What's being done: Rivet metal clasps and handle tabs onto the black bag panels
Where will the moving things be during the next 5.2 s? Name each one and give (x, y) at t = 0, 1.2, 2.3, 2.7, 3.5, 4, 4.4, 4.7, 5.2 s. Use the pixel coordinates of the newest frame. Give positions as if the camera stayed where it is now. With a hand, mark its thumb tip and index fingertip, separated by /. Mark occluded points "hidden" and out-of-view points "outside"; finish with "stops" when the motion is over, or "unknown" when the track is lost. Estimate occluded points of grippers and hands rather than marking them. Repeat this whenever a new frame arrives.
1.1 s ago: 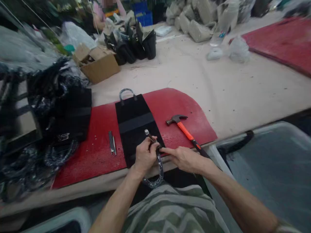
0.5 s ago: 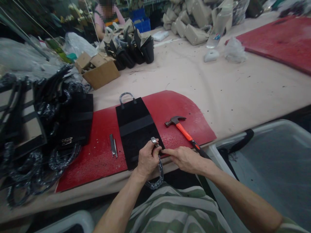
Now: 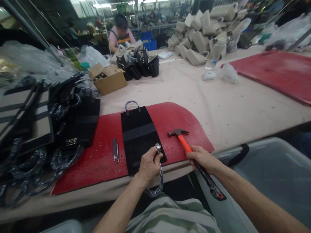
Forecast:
orange-handled claw hammer: (189, 150) (191, 142) (187, 143) stops
silver two-pronged punch: (158, 149) (160, 149) (109, 147) (105, 152) (105, 152) (105, 152) (106, 147) (106, 147) (100, 150)
left hand: (159, 154)/(161, 153) (160, 155)/(162, 153) (106, 152)/(103, 156) (138, 165)/(138, 164) (129, 172)/(137, 167) (133, 171)/(139, 161) (109, 156)/(111, 151) (106, 151)/(104, 151) (117, 147)/(112, 152)
right hand: (186, 156)/(188, 154) (192, 145)/(196, 152) (162, 159)/(158, 152) (159, 155)/(157, 156) (162, 160)/(155, 160) (156, 162)/(153, 152) stops

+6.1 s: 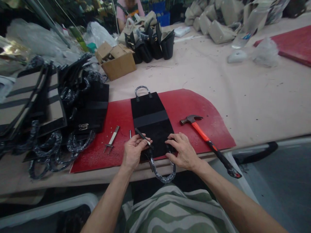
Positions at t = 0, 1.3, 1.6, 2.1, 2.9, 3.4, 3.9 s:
orange-handled claw hammer: (205, 138) (205, 138) (204, 137) (205, 150) (194, 152) (196, 135) (199, 137)
thick dark steel punch: (142, 136) (148, 143) (151, 145) (154, 146) (155, 148) (153, 148) (159, 154)
left hand: (148, 139)/(145, 135) (152, 147)/(155, 144) (153, 148)/(156, 145) (155, 148)/(158, 145) (155, 148)/(158, 146) (156, 150)/(157, 145) (156, 152)/(158, 149)
right hand: (168, 153)/(165, 144) (170, 154)/(167, 144) (198, 140)/(199, 133) (198, 141)/(199, 146) (189, 155)/(196, 161) (187, 142)/(183, 135) (169, 154)/(165, 146)

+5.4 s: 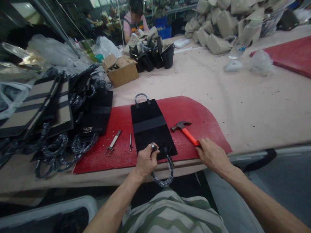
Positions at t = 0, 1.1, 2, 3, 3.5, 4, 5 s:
orange-handled claw hammer: (195, 142) (197, 147) (190, 133) (194, 138) stops
thick dark steel punch: (154, 147) (157, 146) (158, 145) (126, 140) (124, 143) stops
thin silver punch: (131, 142) (131, 142) (131, 142) (131, 142) (131, 142) (130, 136) (152, 144)
left hand: (156, 150)/(158, 148) (157, 151)/(159, 148) (157, 150)/(159, 148) (123, 144)/(122, 141) (110, 141)/(110, 141) (132, 140)/(129, 143) (153, 147)/(155, 147)
right hand: (198, 146)/(199, 146) (190, 152)/(199, 160) (185, 137)/(185, 134) (166, 154)/(164, 142) (166, 152)/(164, 141) (166, 153)/(163, 142) (166, 154)/(164, 142)

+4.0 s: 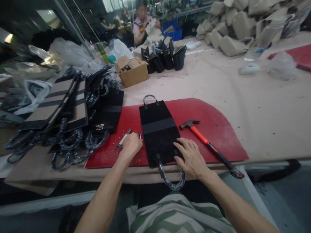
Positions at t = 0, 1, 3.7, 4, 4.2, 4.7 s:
thin silver punch: (140, 136) (164, 146) hidden (151, 143) (146, 145) (127, 134)
left hand: (142, 140)/(139, 143) (164, 149)/(166, 148) unknown

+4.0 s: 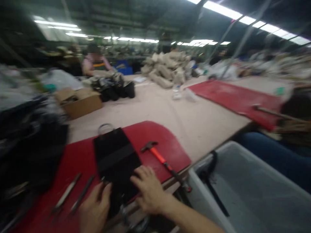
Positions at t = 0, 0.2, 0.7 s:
thin silver punch: (102, 184) (97, 190) (67, 185)
left hand: (118, 174)/(116, 171) (94, 197)/(96, 196) (68, 189)/(65, 194)
right hand: (142, 183)/(142, 176) (136, 194)/(127, 179) (137, 193)/(129, 178)

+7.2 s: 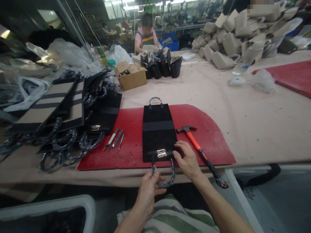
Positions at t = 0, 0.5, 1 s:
left hand: (160, 169)/(160, 173) (164, 170)/(165, 176) (134, 157)/(134, 162)
right hand: (175, 151)/(174, 146) (162, 157)/(159, 150) (162, 155)/(160, 149)

